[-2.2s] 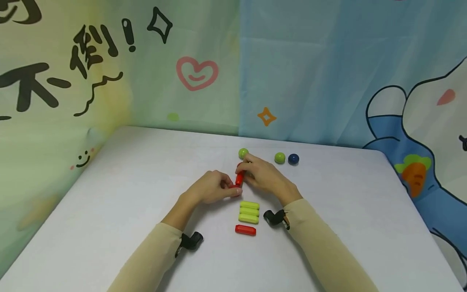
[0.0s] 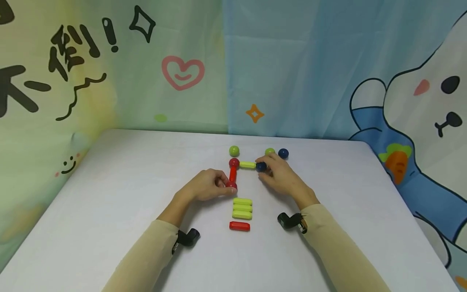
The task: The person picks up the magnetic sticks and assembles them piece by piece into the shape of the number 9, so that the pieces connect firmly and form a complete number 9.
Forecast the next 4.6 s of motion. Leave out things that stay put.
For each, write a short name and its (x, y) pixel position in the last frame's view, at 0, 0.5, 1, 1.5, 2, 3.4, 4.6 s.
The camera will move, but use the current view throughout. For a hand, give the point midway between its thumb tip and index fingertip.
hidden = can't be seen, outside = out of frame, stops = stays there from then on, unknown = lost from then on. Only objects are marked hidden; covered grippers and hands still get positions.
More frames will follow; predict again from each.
yellow-green magnetic stick: (243, 201) (243, 201) (243, 201) (243, 201) (243, 201) (249, 198) (252, 189)
right hand: (263, 168) (264, 167) (263, 166) (261, 174) (257, 189) (254, 198) (257, 190)

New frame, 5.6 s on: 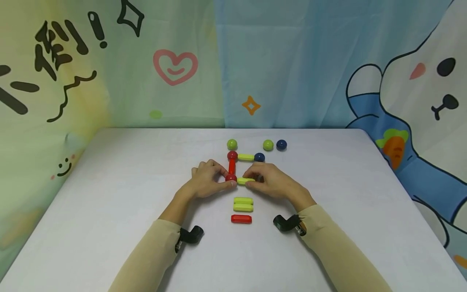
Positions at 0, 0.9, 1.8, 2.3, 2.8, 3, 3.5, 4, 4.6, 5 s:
yellow-green magnetic stick: (243, 200) (243, 200) (243, 200) (243, 200) (243, 200) (242, 200) (244, 201) (257, 200) (267, 196) (268, 181)
left hand: (236, 181) (239, 174) (249, 181) stops
right hand: (250, 181) (253, 178) (257, 177) (253, 186) (250, 196) (251, 198) (253, 199) (262, 200) (271, 195) (273, 181)

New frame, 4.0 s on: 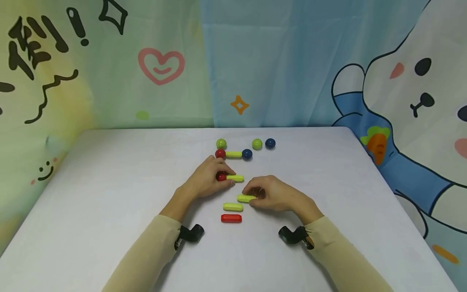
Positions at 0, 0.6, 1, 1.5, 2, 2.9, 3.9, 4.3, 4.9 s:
yellow-green magnetic stick: (247, 199) (256, 194) (258, 179) (254, 172) (251, 169) (249, 166) stops
right hand: (252, 198) (260, 194) (262, 179) (260, 172) (256, 168) (254, 164) (269, 151) (275, 142) (273, 145)

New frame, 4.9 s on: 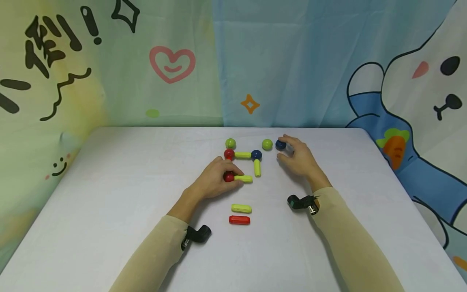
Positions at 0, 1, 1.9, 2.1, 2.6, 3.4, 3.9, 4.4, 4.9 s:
dark blue magnetic ball: (281, 144) (282, 158) (277, 170) (273, 173) (263, 178) (259, 180) stops
left hand: (247, 179) (247, 178) (247, 179) (248, 179) (248, 179) (248, 179) (250, 178) (260, 180) (264, 183)
right hand: (284, 146) (286, 157) (280, 170) (278, 173) (269, 179) (265, 180) (266, 180) (271, 177) (270, 166)

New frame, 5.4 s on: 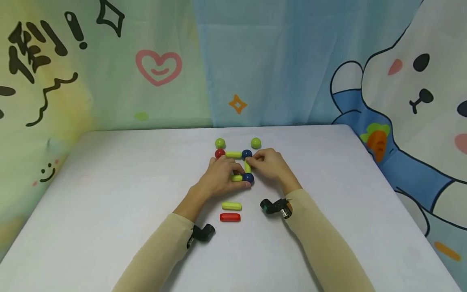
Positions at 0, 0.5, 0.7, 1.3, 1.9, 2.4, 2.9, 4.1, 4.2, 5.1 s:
left hand: (252, 180) (252, 180) (252, 180) (251, 180) (250, 180) (250, 180) (249, 178) (243, 177) (243, 176) (234, 173)
right hand: (254, 160) (254, 162) (255, 161) (253, 161) (253, 161) (256, 165) (246, 182) (237, 204) (237, 204) (242, 206)

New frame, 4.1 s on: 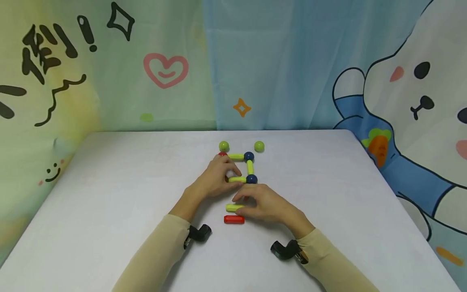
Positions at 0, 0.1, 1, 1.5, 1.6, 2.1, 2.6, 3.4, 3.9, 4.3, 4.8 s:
yellow-green magnetic stick: (235, 208) (235, 208) (241, 209) (244, 208) (246, 207) (252, 203) (255, 195) stops
left hand: (246, 179) (246, 178) (238, 175) (235, 174) stops
right hand: (241, 206) (241, 206) (246, 208) (250, 208) (251, 208) (257, 203) (260, 194) (262, 191) stops

